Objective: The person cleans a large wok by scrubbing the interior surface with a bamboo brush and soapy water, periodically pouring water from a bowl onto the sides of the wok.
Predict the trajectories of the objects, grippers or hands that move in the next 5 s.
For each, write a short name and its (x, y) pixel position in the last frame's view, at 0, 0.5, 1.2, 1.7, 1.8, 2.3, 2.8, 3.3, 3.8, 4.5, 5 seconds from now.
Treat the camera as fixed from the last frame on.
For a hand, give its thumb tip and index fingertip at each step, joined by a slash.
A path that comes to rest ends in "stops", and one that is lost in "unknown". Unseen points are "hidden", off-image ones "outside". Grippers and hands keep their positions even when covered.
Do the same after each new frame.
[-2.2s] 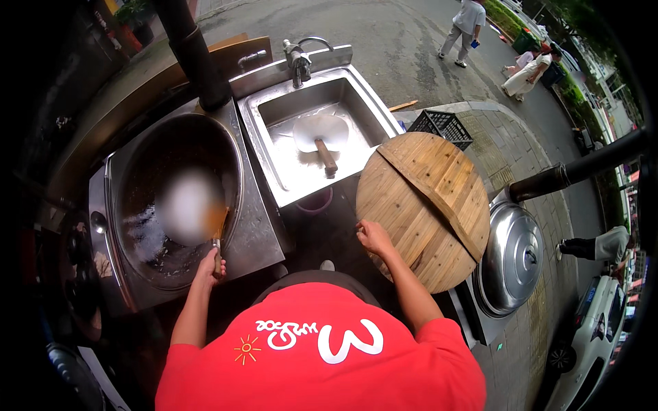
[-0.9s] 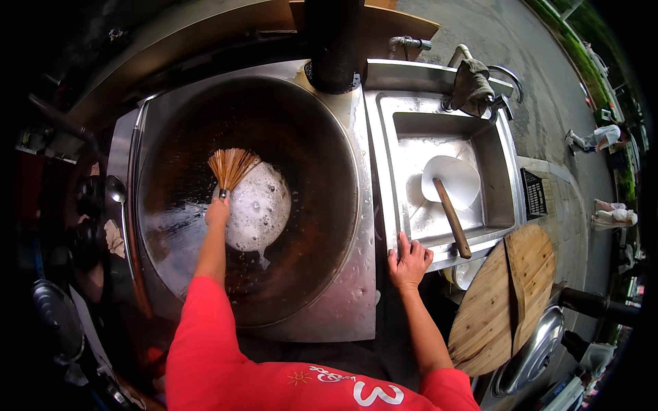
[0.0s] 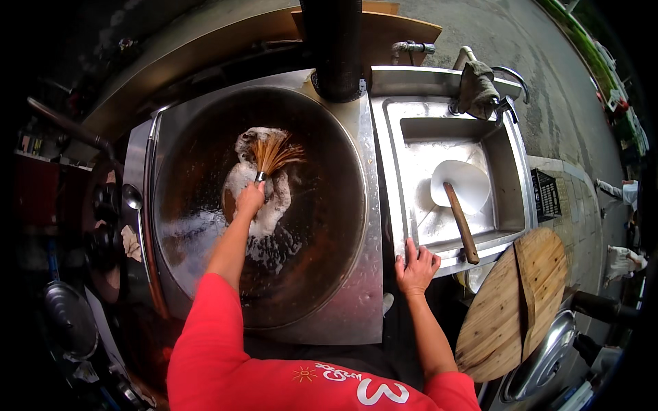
bamboo wok brush: (267, 160) (264, 150) (311, 185) (312, 195) (299, 179) (290, 169) (275, 207) (282, 280) (278, 268) (290, 269) (251, 234)
left hand: (263, 182)/(254, 188) (264, 173)/(257, 183) (297, 217)/(287, 217) (296, 226)/(285, 227) (281, 207)/(269, 207) (278, 197)/(268, 201) (275, 225)/(280, 245) (293, 302)/(283, 302) (298, 283)/(281, 283) (302, 286)/(310, 304) (264, 256)/(254, 262)
right hand: (400, 258)/(412, 240) (399, 258)/(410, 239) (401, 258)/(413, 240) (402, 258)/(413, 240) (401, 259)/(413, 241) (403, 259)/(414, 241) (411, 243)/(420, 226) (392, 240)/(401, 219) (374, 229)/(376, 206) (399, 238)/(409, 215) (395, 249)/(412, 228)

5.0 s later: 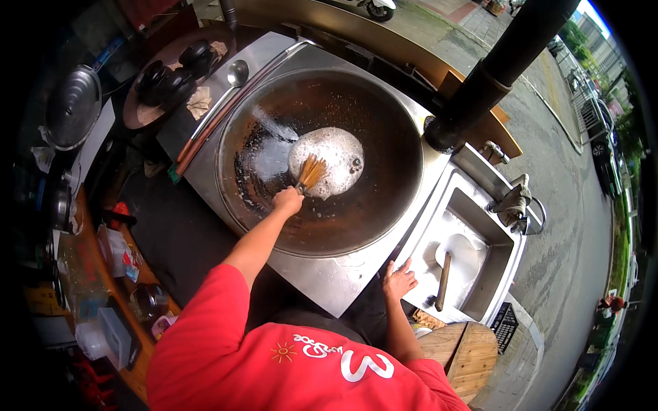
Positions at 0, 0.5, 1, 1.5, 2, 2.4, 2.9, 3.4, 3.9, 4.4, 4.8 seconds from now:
bamboo wok brush: (308, 175) (351, 175) (377, 161) (379, 174) (380, 177) (371, 140) (355, 121) (343, 118) (338, 162) (364, 193) (381, 144)
left hand: (303, 196)/(290, 194) (338, 191)/(327, 189) (360, 178)/(350, 177) (359, 191)/(351, 187) (358, 192)/(349, 187) (358, 162)/(349, 158) (341, 142)/(333, 134) (330, 138)/(319, 135) (322, 179)/(311, 177) (333, 209)/(330, 200) (354, 159)/(347, 152)

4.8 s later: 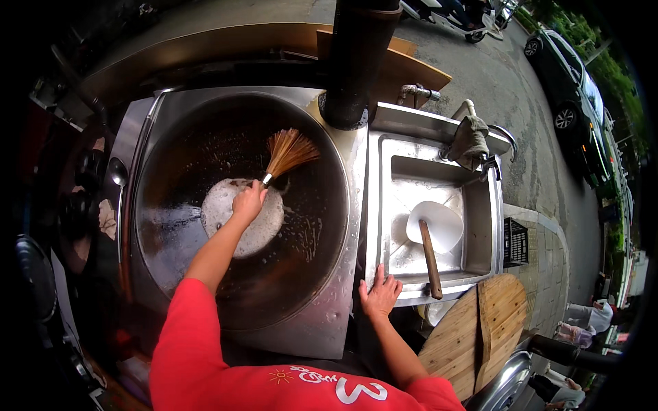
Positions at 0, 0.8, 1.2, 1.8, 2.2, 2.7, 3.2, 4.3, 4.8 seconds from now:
bamboo wok brush: (284, 156) (215, 217) (173, 216) (256, 176) (194, 240) (199, 173) (207, 153) (205, 149) (259, 179)
left hand: (265, 191)/(255, 188) (211, 249)/(203, 252) (184, 241)/(173, 239) (254, 205)/(248, 204) (196, 271)/(188, 267) (203, 200)/(196, 204) (201, 179)/(190, 183) (190, 171)/(180, 171) (239, 200)/(228, 197)

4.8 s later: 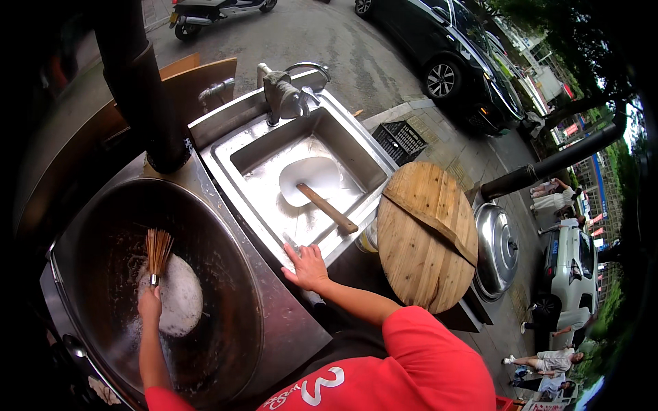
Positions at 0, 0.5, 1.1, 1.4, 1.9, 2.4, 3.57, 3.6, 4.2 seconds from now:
bamboo wok brush: (157, 258) (155, 271) (163, 287) (182, 290) (206, 313) (216, 328) (218, 329) stops
left hand: (157, 287)/(149, 292) (154, 303)/(147, 309) (164, 312)/(165, 322) (184, 314)/(185, 325) (211, 339)/(212, 350) (223, 349)/(219, 359) (228, 370)/(220, 362) stops
right hand: (285, 269)/(288, 245) (285, 268)/(289, 244) (284, 267)/(287, 243) (283, 265)/(287, 242) (303, 268)/(300, 255) (371, 297)/(366, 289) (387, 318)/(387, 314) (387, 320)/(387, 316) (382, 336)/(381, 332)

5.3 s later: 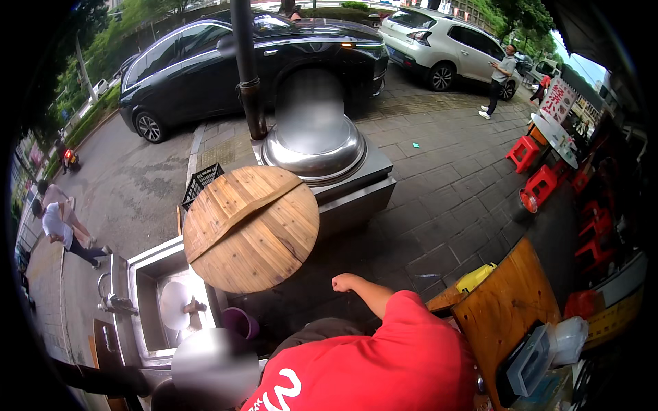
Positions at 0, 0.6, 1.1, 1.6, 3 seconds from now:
left hand: (251, 369)/(241, 371) (252, 349)/(241, 351) (252, 343)/(241, 345) (253, 339)/(242, 342) outside
right hand: (336, 291)/(336, 290) (370, 293)/(372, 296) (354, 290)/(354, 290) (359, 279)/(361, 280) (354, 292)/(355, 291)

